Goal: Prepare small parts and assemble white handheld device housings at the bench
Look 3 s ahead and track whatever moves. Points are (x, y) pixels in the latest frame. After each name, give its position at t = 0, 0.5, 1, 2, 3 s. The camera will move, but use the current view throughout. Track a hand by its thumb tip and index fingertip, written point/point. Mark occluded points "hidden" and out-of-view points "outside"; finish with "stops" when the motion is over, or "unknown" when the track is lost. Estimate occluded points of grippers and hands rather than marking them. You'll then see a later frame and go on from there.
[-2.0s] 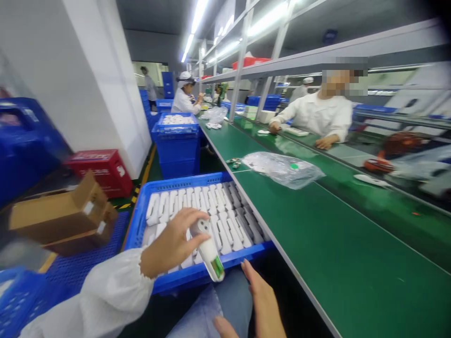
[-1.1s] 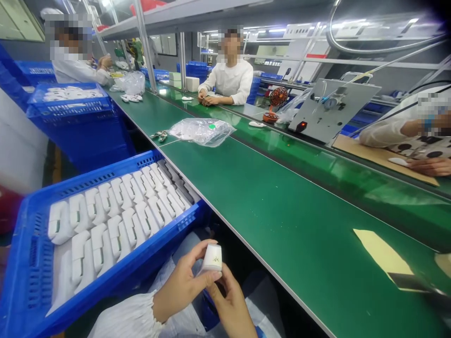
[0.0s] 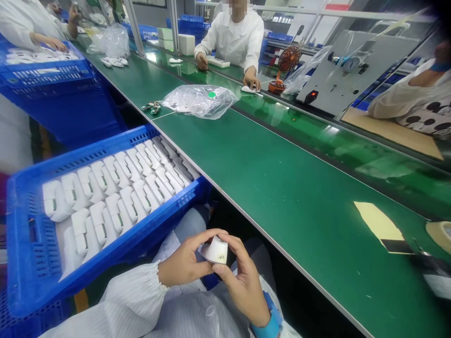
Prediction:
white handheld device housing: (216, 252) (215, 268) (217, 256) (210, 271) (213, 273)
left hand: (219, 267)/(226, 234) (234, 284)/(231, 250) (216, 244)/(231, 243) (223, 243)/(215, 274) (231, 244)/(213, 282)
right hand: (217, 264)/(218, 236) (214, 276)/(215, 251) (214, 262)/(217, 237) (216, 262)/(216, 271) (220, 269)/(221, 277)

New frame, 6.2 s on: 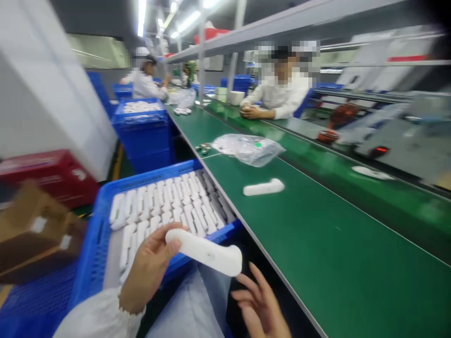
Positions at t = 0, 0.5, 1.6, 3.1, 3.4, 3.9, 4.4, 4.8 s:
white handheld device housing: (204, 252) (286, 333) (282, 329) outside outside outside outside outside
left hand: (180, 236)/(180, 225) outside/(273, 319) (274, 337)/(275, 328) outside outside outside outside outside
right hand: (250, 303)/(254, 269) outside/(284, 302) (292, 336)/(289, 318) outside outside outside/(406, 333) outside/(387, 317) outside/(393, 322)

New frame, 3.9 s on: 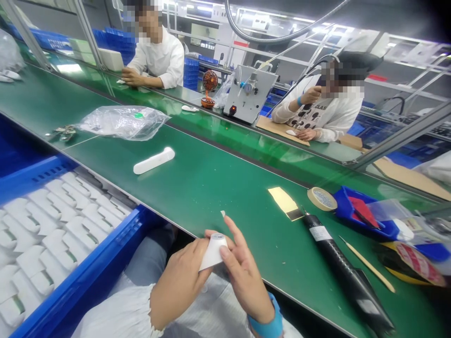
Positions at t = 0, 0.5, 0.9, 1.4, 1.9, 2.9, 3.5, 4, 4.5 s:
white handheld device housing: (154, 161) (154, 161) (154, 161) (154, 161) (154, 161) (154, 161) (154, 161) (154, 161) (169, 175)
white handheld device housing: (214, 252) (216, 244) (215, 243) (216, 245) (211, 245) (207, 250) (159, 208) (137, 158) (134, 166)
left hand: (211, 260)/(218, 248) (216, 249)/(218, 242) (216, 249)/(217, 247) (214, 250)/(218, 244) (213, 255)/(216, 246) (209, 259)/(210, 254) (167, 213)/(164, 208) (144, 153)/(140, 151) (168, 176)/(170, 179)
right hand: (225, 245)/(227, 218) (234, 223)/(223, 215) (229, 234)/(223, 216) (225, 231)/(224, 215) (216, 249)/(222, 216) (228, 226)/(225, 213) (235, 226)/(232, 216) unknown

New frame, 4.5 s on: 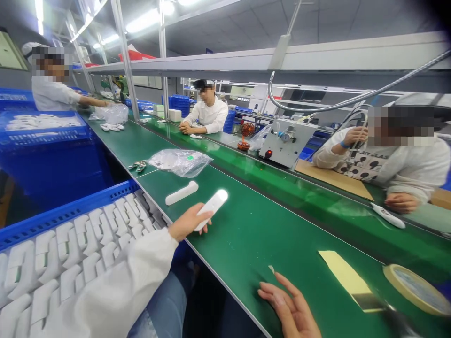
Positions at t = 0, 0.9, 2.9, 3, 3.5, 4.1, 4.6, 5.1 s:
white handheld device housing: (211, 209) (248, 303) (193, 203) stops
white handheld device housing: hidden hidden outside outside outside (160, 336) (199, 312) (200, 313)
left hand: (214, 213)/(213, 215) outside/(262, 308) outside outside unknown
right hand: (281, 285)/(276, 270) (271, 249)/(272, 230) unknown

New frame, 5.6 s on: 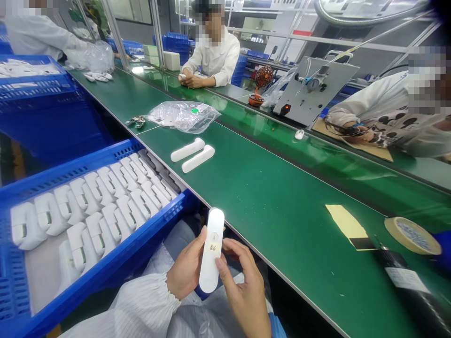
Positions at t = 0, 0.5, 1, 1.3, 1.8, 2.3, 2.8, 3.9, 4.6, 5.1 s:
white handheld device housing: (211, 250) (205, 254) (201, 253) (203, 254) (204, 254) (211, 266) (214, 268) (215, 272) (215, 266) (216, 264)
left hand: (208, 225)/(226, 238) (200, 228)/(219, 245) (209, 236)/(215, 237) (200, 230)/(217, 238) (200, 232)/(219, 240) (207, 239)/(227, 259) (210, 242)/(223, 276) (213, 245)/(230, 266) (222, 273)/(223, 267) (225, 282)/(224, 266)
right hand: (222, 259)/(222, 242) (216, 262)/(218, 242) (212, 264)/(216, 244) (213, 264)/(218, 244) (222, 256)/(220, 242) (233, 234)/(219, 229) (230, 234)/(216, 231) (228, 238)/(216, 238) (231, 238)/(223, 236) (230, 241)/(224, 234)

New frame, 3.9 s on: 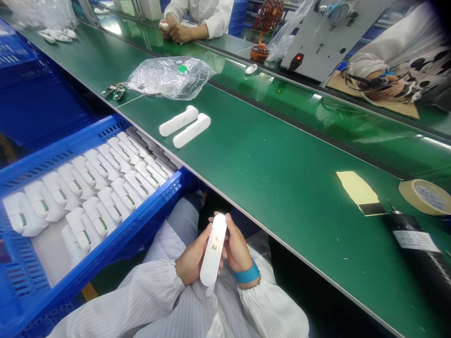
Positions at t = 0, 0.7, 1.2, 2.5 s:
left hand: (212, 221)/(231, 240) (222, 248)/(224, 241) (225, 256)/(224, 240) (216, 236)/(220, 249)

